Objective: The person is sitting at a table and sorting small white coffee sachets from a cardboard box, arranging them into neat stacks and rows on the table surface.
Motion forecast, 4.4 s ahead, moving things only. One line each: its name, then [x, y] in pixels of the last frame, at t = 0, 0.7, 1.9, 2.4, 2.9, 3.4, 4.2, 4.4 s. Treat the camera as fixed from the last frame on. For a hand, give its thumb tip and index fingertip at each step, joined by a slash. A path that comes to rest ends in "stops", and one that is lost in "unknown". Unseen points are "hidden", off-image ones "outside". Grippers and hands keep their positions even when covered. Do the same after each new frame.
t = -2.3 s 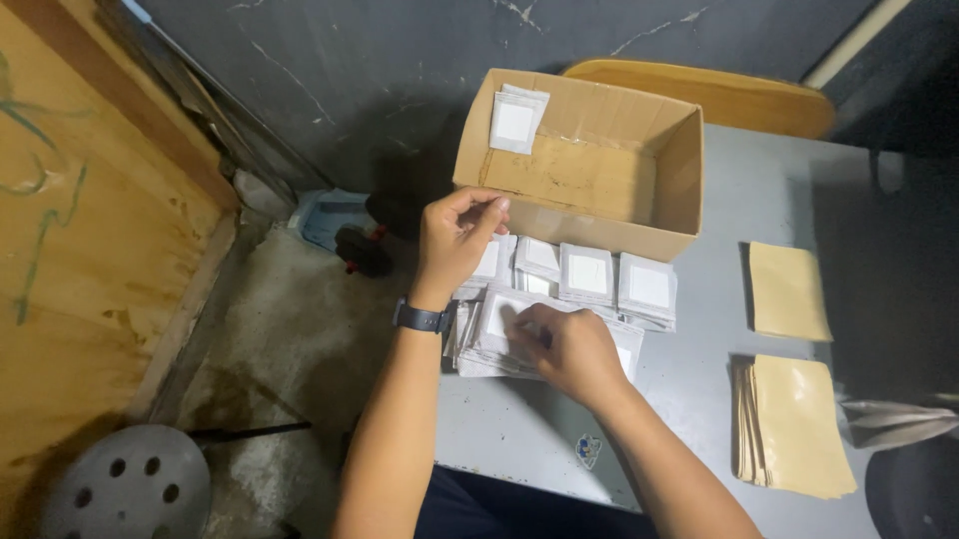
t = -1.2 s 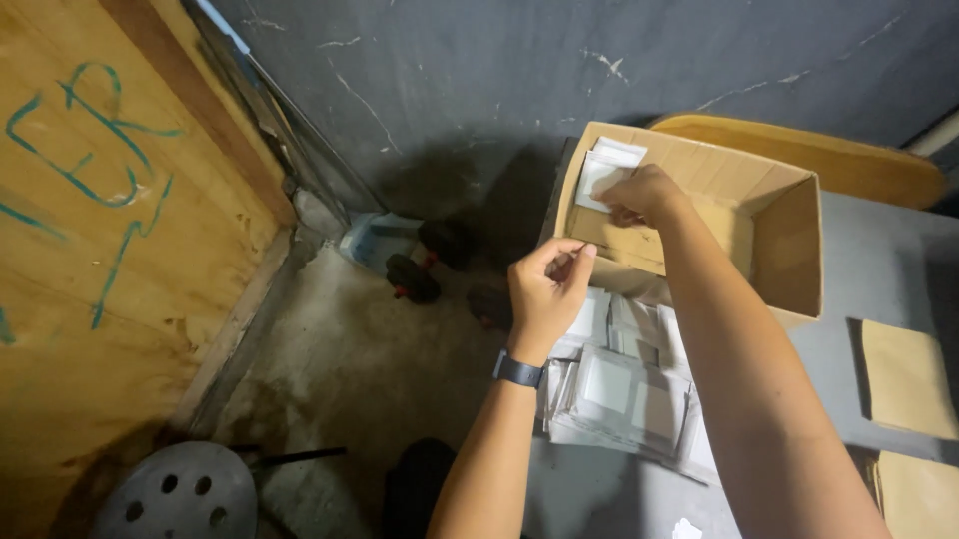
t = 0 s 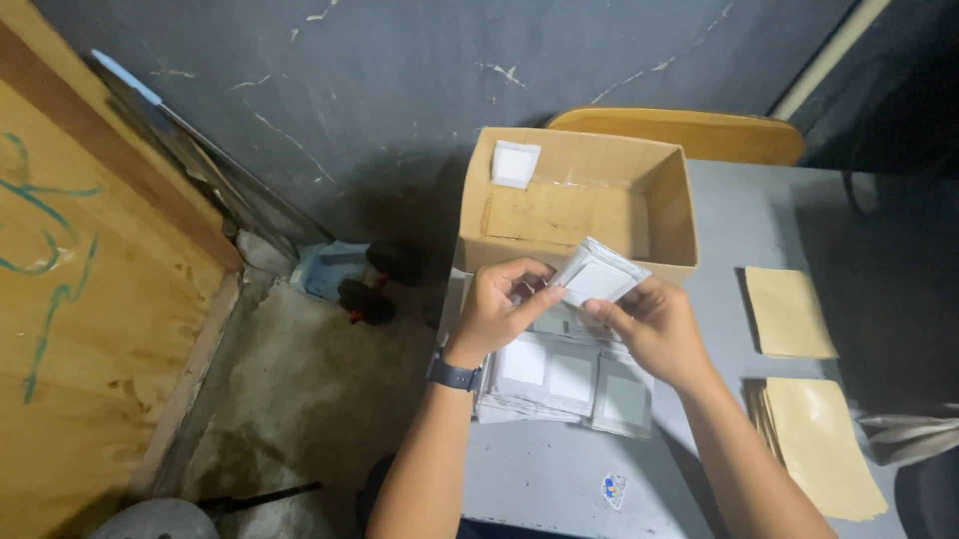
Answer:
small stack of white coffee sachets: [598, 279] [609, 307] [593, 311] [608, 305] [583, 354] [567, 368] stops
left hand: [564, 291]/[558, 285] [593, 316]/[582, 311] [582, 286]/[567, 303] [598, 318]/[585, 305] [561, 281]/[558, 274] [456, 256]/[457, 254] [472, 253]/[472, 258] [473, 252]/[471, 258]
right hand: [579, 302]/[589, 291] [592, 325]/[598, 333] [588, 337]/[601, 358] [602, 318]/[602, 344] [598, 347]/[604, 390] [592, 350]/[608, 382] [599, 330]/[619, 368] [599, 330]/[618, 366]

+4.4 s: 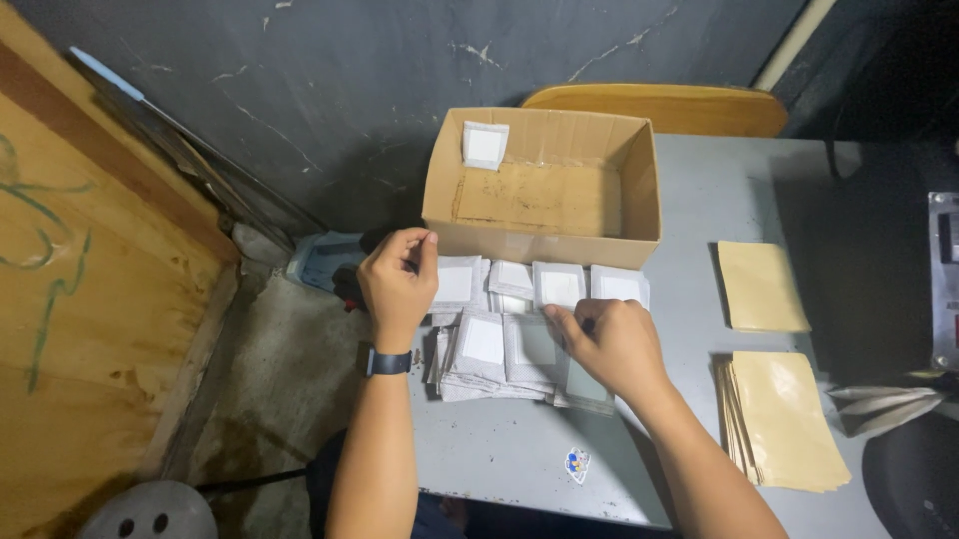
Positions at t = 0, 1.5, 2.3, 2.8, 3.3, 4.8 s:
small stack of white coffee sachets: [484, 145] [488, 144] [495, 153] [500, 126] [583, 276] [569, 294]
left hand: [429, 234]/[428, 239] [478, 161]/[479, 152] [479, 136]/[481, 132] [485, 120]/[488, 120] [574, 263]/[582, 250] [546, 265]/[551, 260]
right hand: [558, 308]/[578, 344] [584, 289]/[594, 319] [590, 288]/[600, 312] [590, 286]/[600, 309] [575, 301]/[580, 298] [554, 310]/[553, 309]

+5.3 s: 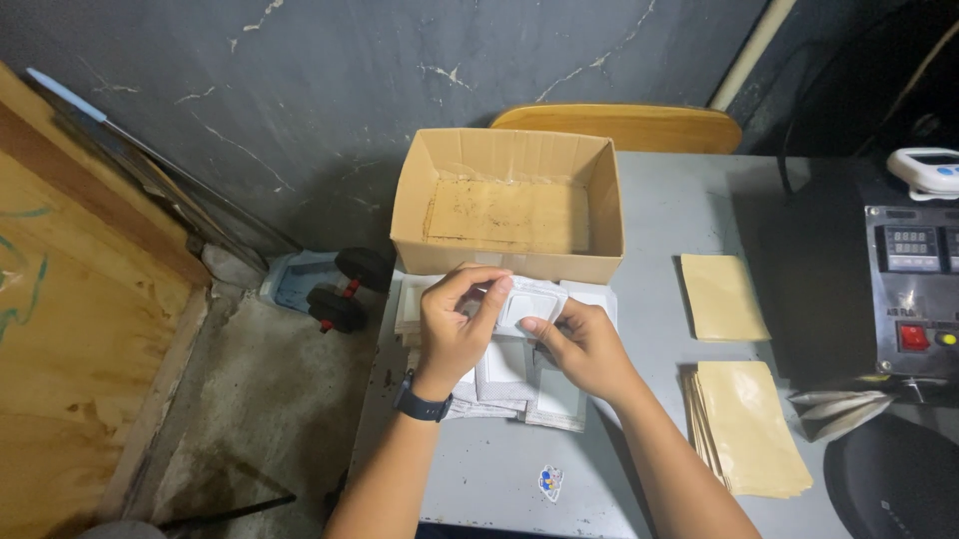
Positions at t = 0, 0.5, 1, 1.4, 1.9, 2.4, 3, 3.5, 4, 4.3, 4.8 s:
small stack of white coffee sachets: [530, 307] [546, 305] [553, 273] [548, 269] [557, 275] [566, 286] [558, 291] [537, 319] [554, 292] [554, 284] [557, 277]
left hand: [507, 277]/[510, 273] [527, 292]/[528, 284] [539, 293]/[531, 280] [533, 292]/[525, 278] [541, 302]/[534, 312] [547, 306]/[537, 315] [541, 302]/[522, 320] [524, 295]/[510, 331] [529, 295]/[512, 331] [525, 297]/[507, 334] [541, 303]/[510, 336]
right hand: [522, 327]/[520, 326] [560, 295]/[550, 294] [551, 302]/[556, 287] [541, 309]/[548, 296] [549, 290]/[540, 292] [563, 286]/[560, 285] [548, 298]/[542, 313] [538, 314]/[555, 352] [532, 308]/[539, 338] [536, 316]/[546, 345] [543, 307]/[547, 341]

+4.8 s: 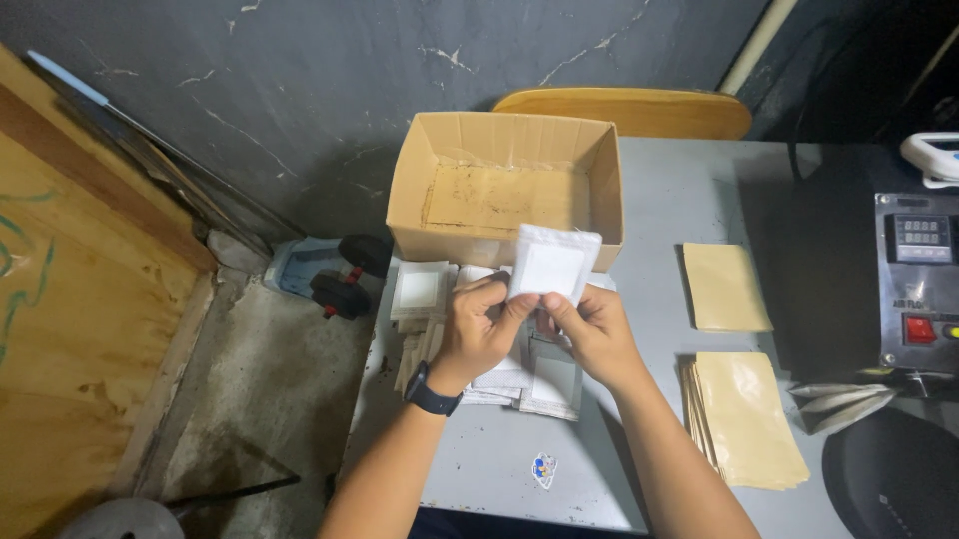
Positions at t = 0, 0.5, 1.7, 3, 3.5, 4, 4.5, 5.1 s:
small stack of white coffee sachets: [553, 265] [551, 273] [544, 309] [530, 290] [543, 364] stops
left hand: [535, 292]/[504, 325] [531, 299]/[512, 329] [527, 281]/[499, 324] [517, 314]/[515, 279] [468, 356]/[471, 243] [636, 538]/[646, 386] [455, 415]/[464, 395] [445, 495]/[449, 472]
right hand: [539, 295]/[543, 330] [543, 293]/[543, 329] [539, 290]/[547, 326] [542, 300]/[532, 273] [507, 419]/[471, 342] [643, 405]/[631, 316] [732, 468]/[747, 458] [757, 462]/[760, 470]

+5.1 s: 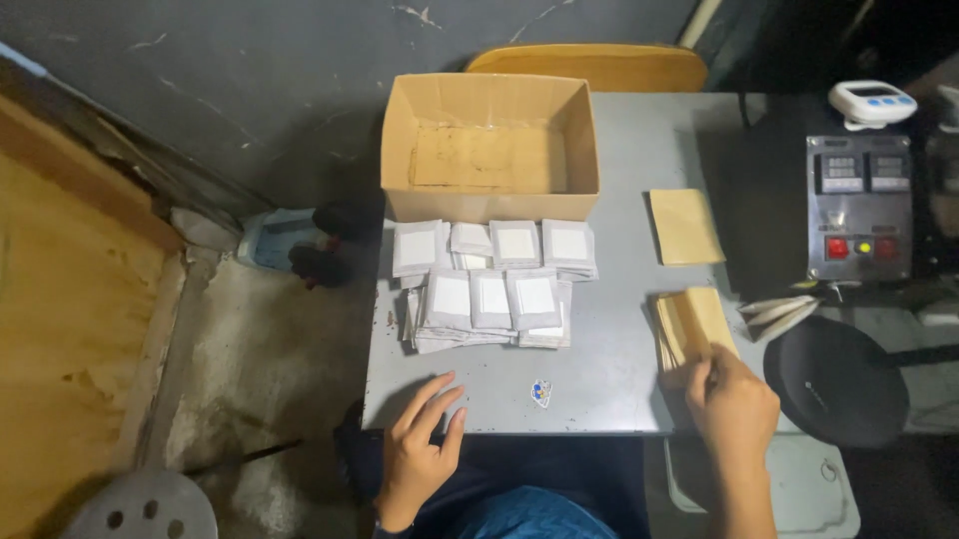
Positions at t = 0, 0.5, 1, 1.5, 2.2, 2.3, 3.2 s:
kraft paper pouch: [700, 329] [542, 400] [505, 394] [505, 413] [428, 410] [418, 417] [410, 416]
open cardboard box: [489, 147] [489, 147] [489, 147] [489, 147] [489, 147] [489, 147] [493, 126]
left hand: [461, 410]/[462, 392] [512, 416]/[503, 369] [481, 415]/[483, 414] [527, 415]/[492, 373] [459, 428]/[440, 363] [444, 423]/[438, 365] [437, 418]/[430, 362]
right hand: [712, 364]/[714, 370] [592, 397]/[597, 417] [557, 417]/[560, 385] [523, 428]/[537, 417] [598, 317]/[581, 297] [638, 254]/[595, 220] [592, 183]/[574, 176]

